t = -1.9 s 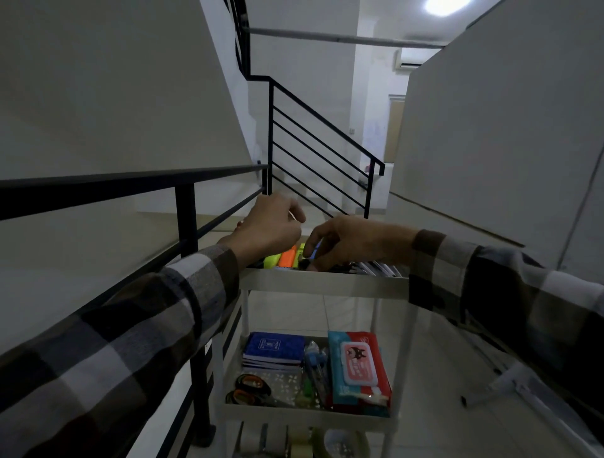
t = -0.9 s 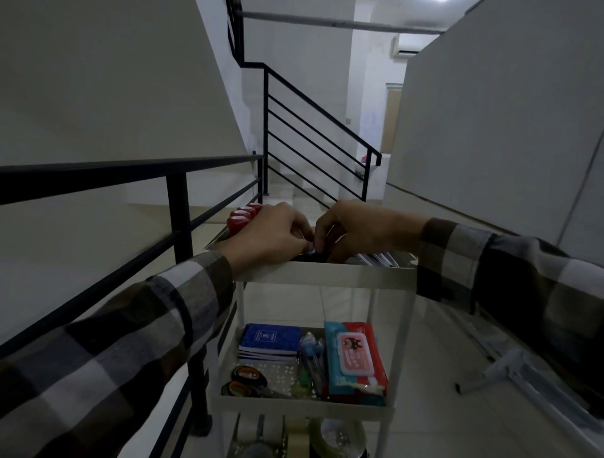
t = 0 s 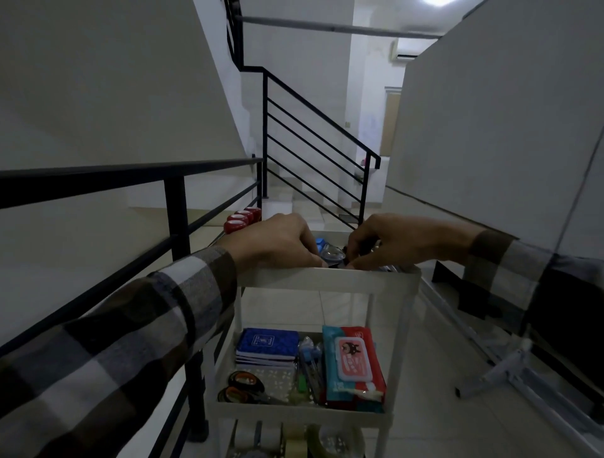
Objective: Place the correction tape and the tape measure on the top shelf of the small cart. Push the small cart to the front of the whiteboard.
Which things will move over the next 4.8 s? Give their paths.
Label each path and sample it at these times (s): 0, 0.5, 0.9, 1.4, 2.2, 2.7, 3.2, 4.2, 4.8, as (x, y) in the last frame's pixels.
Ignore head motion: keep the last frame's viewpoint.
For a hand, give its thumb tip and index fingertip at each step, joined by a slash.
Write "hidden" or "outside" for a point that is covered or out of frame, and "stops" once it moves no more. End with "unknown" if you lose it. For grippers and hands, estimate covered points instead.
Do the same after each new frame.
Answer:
small white tiered cart: (309, 349) (309, 349) (309, 349) (309, 349) (309, 349) (309, 342) (312, 350) (320, 347) (432, 361)
left hand: (323, 259)/(320, 258) (332, 259)/(318, 256) (315, 236)/(309, 238) (324, 235)/(318, 212) (312, 225)/(293, 196) (263, 208)/(228, 201) (273, 233)/(227, 217) (302, 220)/(252, 200) (435, 237)/(366, 209)
right hand: (349, 263)/(349, 264) (358, 242)/(354, 243) (378, 246)/(368, 247) (391, 251)/(371, 253) (371, 247)/(390, 216) (352, 232)/(384, 209) (339, 248)/(378, 214) (365, 251)/(411, 221) (510, 256)/(543, 229)

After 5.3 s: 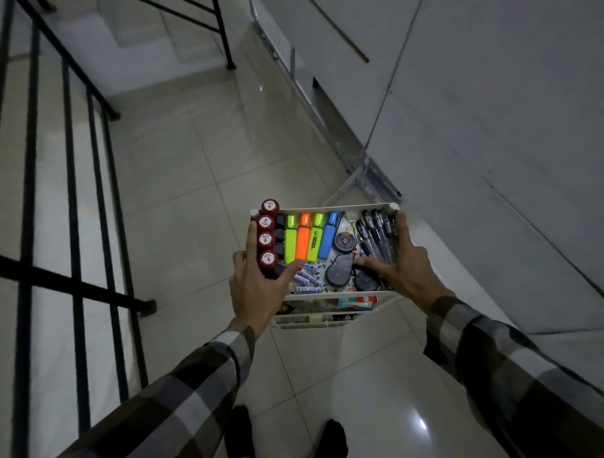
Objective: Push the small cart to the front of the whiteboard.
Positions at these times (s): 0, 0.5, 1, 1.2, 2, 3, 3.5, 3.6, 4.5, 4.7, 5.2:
small white tiered cart: (323, 267) (373, 260) (399, 258) (389, 258) (434, 254) (456, 234) (458, 221) (457, 218) (467, 207) (474, 209) (477, 206)
left hand: (302, 260)/(249, 221) (368, 247)/(318, 206) (400, 245)/(350, 206) (389, 244)/(341, 205) (452, 211)/(434, 159) (472, 184)/(478, 136) (484, 168)/(500, 129) (485, 165)/(501, 128) (497, 154)/(472, 134) (510, 153)/(486, 141) (512, 152)/(492, 138)
right hand: (355, 257)/(393, 205) (416, 251)/(459, 202) (448, 248)/(490, 199) (442, 246)/(485, 199) (492, 257)/(563, 249) (500, 232)/(580, 253) (499, 214)/(573, 250) (499, 210)/(570, 245) (525, 193)/(585, 211) (534, 198)/(594, 219) (530, 198)/(595, 224)

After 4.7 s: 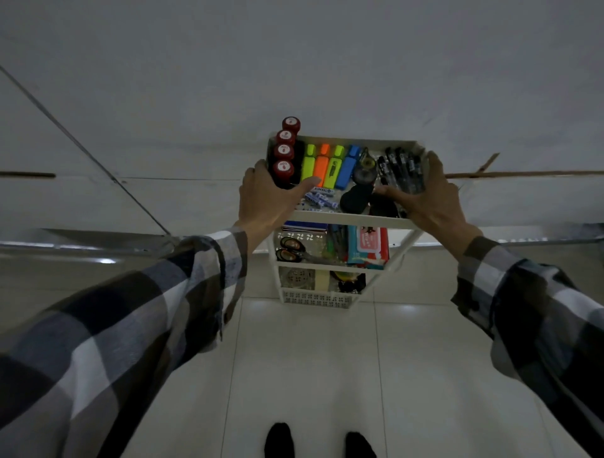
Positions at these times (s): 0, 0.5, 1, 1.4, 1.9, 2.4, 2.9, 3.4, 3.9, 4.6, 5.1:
small white tiered cart: (335, 225) (336, 222) (323, 216) (322, 213) (321, 249) (317, 266) (318, 255) (314, 254) (315, 250) (315, 244) (316, 245)
left hand: (321, 175)/(277, 167) (319, 171)/(280, 162) (296, 175)/(251, 171) (292, 171)/(250, 168) (246, 192)/(224, 166) (259, 246)/(268, 242) (261, 240)/(266, 230) (268, 262)/(250, 245) (273, 274)/(266, 263) (280, 281)/(275, 275) (280, 281)/(271, 266)
right hand: (377, 188)/(417, 156) (375, 192)/(423, 161) (356, 182)/(392, 141) (357, 172)/(394, 137) (417, 183)/(418, 168) (376, 243)/(372, 241) (377, 237)/(373, 233) (374, 248)/(380, 236) (358, 269)/(360, 262) (345, 279)/(349, 268) (344, 282)/(352, 266)

